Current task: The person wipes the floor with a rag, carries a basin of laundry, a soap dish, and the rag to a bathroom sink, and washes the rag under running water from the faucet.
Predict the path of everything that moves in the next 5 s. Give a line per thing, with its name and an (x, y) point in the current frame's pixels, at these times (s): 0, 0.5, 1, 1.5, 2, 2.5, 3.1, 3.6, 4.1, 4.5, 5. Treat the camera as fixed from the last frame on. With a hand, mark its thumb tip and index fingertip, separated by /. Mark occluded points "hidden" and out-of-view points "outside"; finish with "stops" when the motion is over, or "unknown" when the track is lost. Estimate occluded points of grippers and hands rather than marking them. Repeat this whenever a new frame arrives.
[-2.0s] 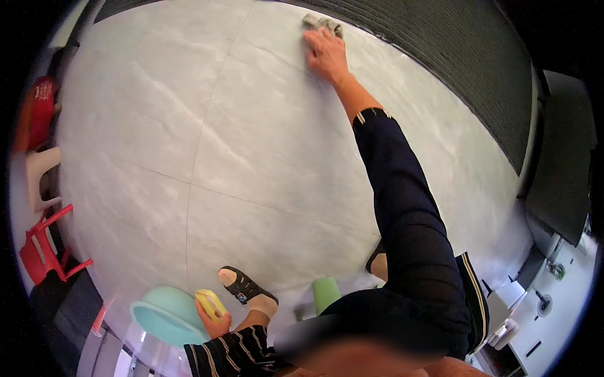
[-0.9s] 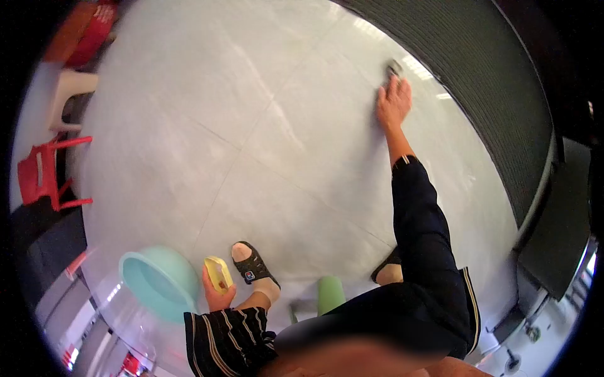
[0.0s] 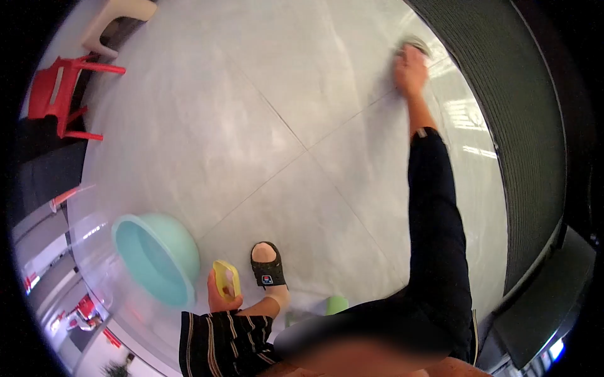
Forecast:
grey rag: (414, 47) (358, 167) (399, 28) (211, 148) (417, 84) (406, 221) (449, 233) (297, 199) (258, 190) (352, 236) (419, 185)
yellow soap dish with soap: (226, 280) (232, 272) (228, 281) (223, 265) (234, 264) (243, 264) (246, 263) (244, 264) (240, 263) stops
left hand: (240, 296)/(213, 271) (245, 291)/(217, 264) (242, 295)/(216, 271) (238, 283)/(213, 254) (248, 283)/(221, 255) (256, 280)/(230, 251) (259, 281)/(234, 250) (257, 281)/(229, 252) (255, 279)/(223, 253) (255, 273)/(224, 249) (257, 275)/(228, 250)
right hand: (401, 60)/(406, 50) (379, 185)/(374, 172) (375, 30)/(389, 23) (237, 146)/(223, 142) (413, 109)/(417, 95) (391, 243)/(398, 228) (431, 241)/(442, 236) (322, 214)/(312, 199) (284, 195)/(269, 184) (370, 247)/(364, 235) (426, 196)/(431, 184)

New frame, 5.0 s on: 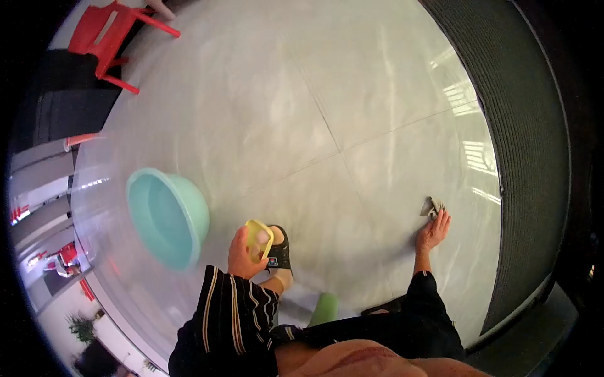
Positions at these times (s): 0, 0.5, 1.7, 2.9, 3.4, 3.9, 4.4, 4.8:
grey rag: (431, 208) (369, 258) hidden hidden (106, 373) outside outside outside
yellow soap dish with soap: (258, 240) (240, 260) outside outside outside outside outside outside
left hand: (267, 258)/(246, 228) (250, 277)/(225, 252) outside outside outside outside outside outside
right hand: (435, 220)/(443, 210) (359, 264)/(361, 260) unknown

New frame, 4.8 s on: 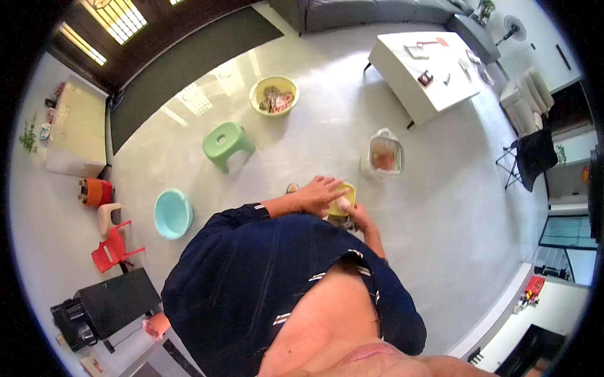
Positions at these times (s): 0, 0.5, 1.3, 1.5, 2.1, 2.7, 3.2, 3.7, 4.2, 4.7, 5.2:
grey rag: (349, 224) (351, 169) (323, 102) (319, 119) (326, 102) (385, 205) (454, 279) (481, 304) (501, 297) (543, 253) (540, 263)
yellow soap dish with soap: (342, 200) (350, 146) (327, 94) (325, 114) (337, 93) (407, 194) (470, 284) (487, 316) (504, 307) (547, 255) (542, 269)
yellow basin of laundry: (274, 95) (274, 95) (274, 95) (275, 96) (273, 79) (307, 82) (430, 151) (487, 209) (515, 214) (520, 189) (542, 213)
left hand: (325, 210)/(348, 189) (302, 120)/(301, 109) (275, 114)/(271, 119) (270, 114)/(269, 121) (247, 93)/(247, 94) (299, 102)/(299, 98) (399, 154)/(405, 144) (471, 191)/(473, 188) (511, 208)/(509, 203) (517, 191)/(514, 186) (542, 207)/(540, 205)
right hand: (343, 206)/(340, 204) (355, 152)/(352, 154) (328, 94)/(325, 99) (324, 113)/(323, 119) (335, 95)/(334, 101) (405, 201)/(399, 198) (466, 286)/(462, 281) (485, 317)/(484, 310) (505, 305)/(503, 301) (546, 256)/(545, 253) (542, 268)/(541, 266)

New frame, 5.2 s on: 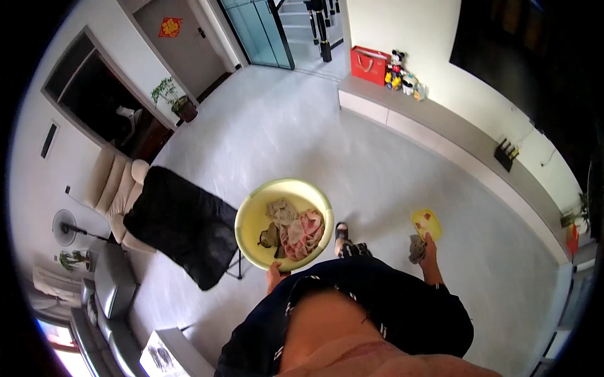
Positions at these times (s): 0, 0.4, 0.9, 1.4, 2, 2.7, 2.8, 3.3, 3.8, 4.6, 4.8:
grey rag: (417, 249) (346, 123) (313, 75) (333, 49) (332, 20) (367, 28) (370, 25) (379, 26) (392, 27) (410, 21) (413, 21)
yellow soap dish with soap: (427, 225) (345, 102) (316, 63) (338, 42) (336, 15) (375, 27) (378, 24) (385, 25) (398, 27) (415, 20) (418, 21)
yellow basin of laundry: (284, 225) (253, 171) (244, 98) (289, 53) (310, 28) (349, 26) (350, 23) (357, 17) (385, 16) (402, 12) (412, 14)
left hand: (280, 260)/(278, 260) (260, 192)/(258, 196) (245, 108)/(242, 106) (278, 61)/(280, 63) (297, 34)/(297, 34) (337, 24)/(337, 26) (340, 22)/(339, 24) (350, 17)/(349, 18) (376, 15)/(377, 17) (394, 11)/(395, 12) (403, 13)/(404, 14)
right hand: (428, 232)/(419, 232) (348, 107)/(342, 112) (319, 64)/(316, 68) (338, 43)/(336, 46) (336, 16)/(335, 18) (373, 27)/(372, 28) (376, 23)/(376, 25) (385, 25)/(382, 25) (397, 26)/(397, 28) (414, 20)/(413, 21) (417, 21)/(417, 22)

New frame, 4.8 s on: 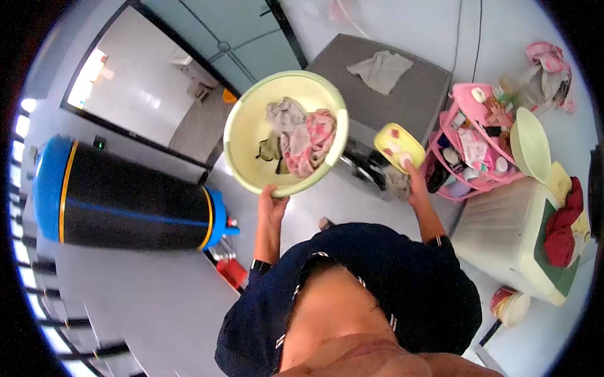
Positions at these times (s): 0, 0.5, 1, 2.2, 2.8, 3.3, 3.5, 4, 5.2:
grey rag: (397, 183) (379, 160) (392, 106) (387, 82) (398, 219) (395, 260) (394, 249) (272, 211) (188, 99)
yellow soap dish with soap: (399, 148) (379, 124) (391, 67) (368, 19) (426, 133) (419, 204) (411, 178) (232, 127) (144, 121)
yellow basin of laundry: (286, 134) (285, 120) (286, 106) (276, 72) (288, 44) (279, 73) (279, 71) (259, 71) (150, 63)
left hand: (272, 186)/(275, 181) (271, 169)/(271, 164) (277, 157)/(277, 159) (255, 143)/(260, 148) (240, 105)/(244, 106) (241, 136)/(243, 138) (244, 135)/(251, 139) (190, 130)/(208, 133) (147, 133)/(157, 130)
right hand: (407, 161)/(400, 158) (388, 139)/(381, 139) (398, 88)/(384, 91) (385, 48)/(376, 58) (429, 176)/(405, 162) (424, 230)/(412, 210) (419, 213)/(402, 193) (277, 167)/(287, 148) (192, 80)/(196, 80)

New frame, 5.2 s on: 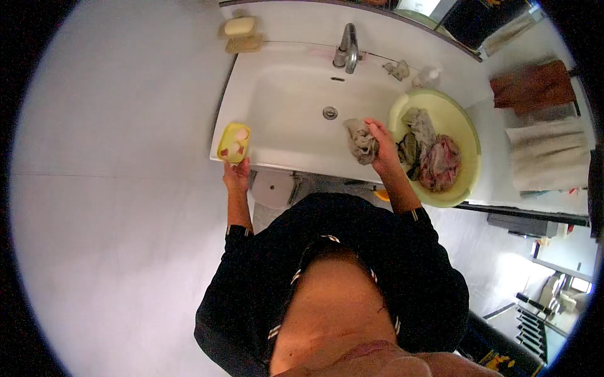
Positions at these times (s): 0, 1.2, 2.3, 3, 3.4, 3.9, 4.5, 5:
grey rag: (361, 140) (302, 164) (254, 168) (255, 168) (259, 145) (326, 113) (334, 106) (345, 98)
chrome faucet handle: (358, 57) (358, 57) (358, 57) (358, 57) (358, 57) (358, 57) (350, 59) (341, 59)
left hand: (225, 155)/(235, 150) (294, 154)/(299, 151) (253, 166)/(248, 162) (254, 166)/(249, 162) (242, 140)/(252, 135) (313, 96)/(329, 100) (324, 89)/(336, 93) (338, 88)/(346, 89)
right hand: (374, 124)/(366, 121) (346, 119)/(349, 124) (248, 131)/(251, 128) (251, 121)/(255, 125) (300, 100)/(302, 105) (372, 75)/(376, 85) (355, 61)/(361, 61) (358, 87)/(359, 88)

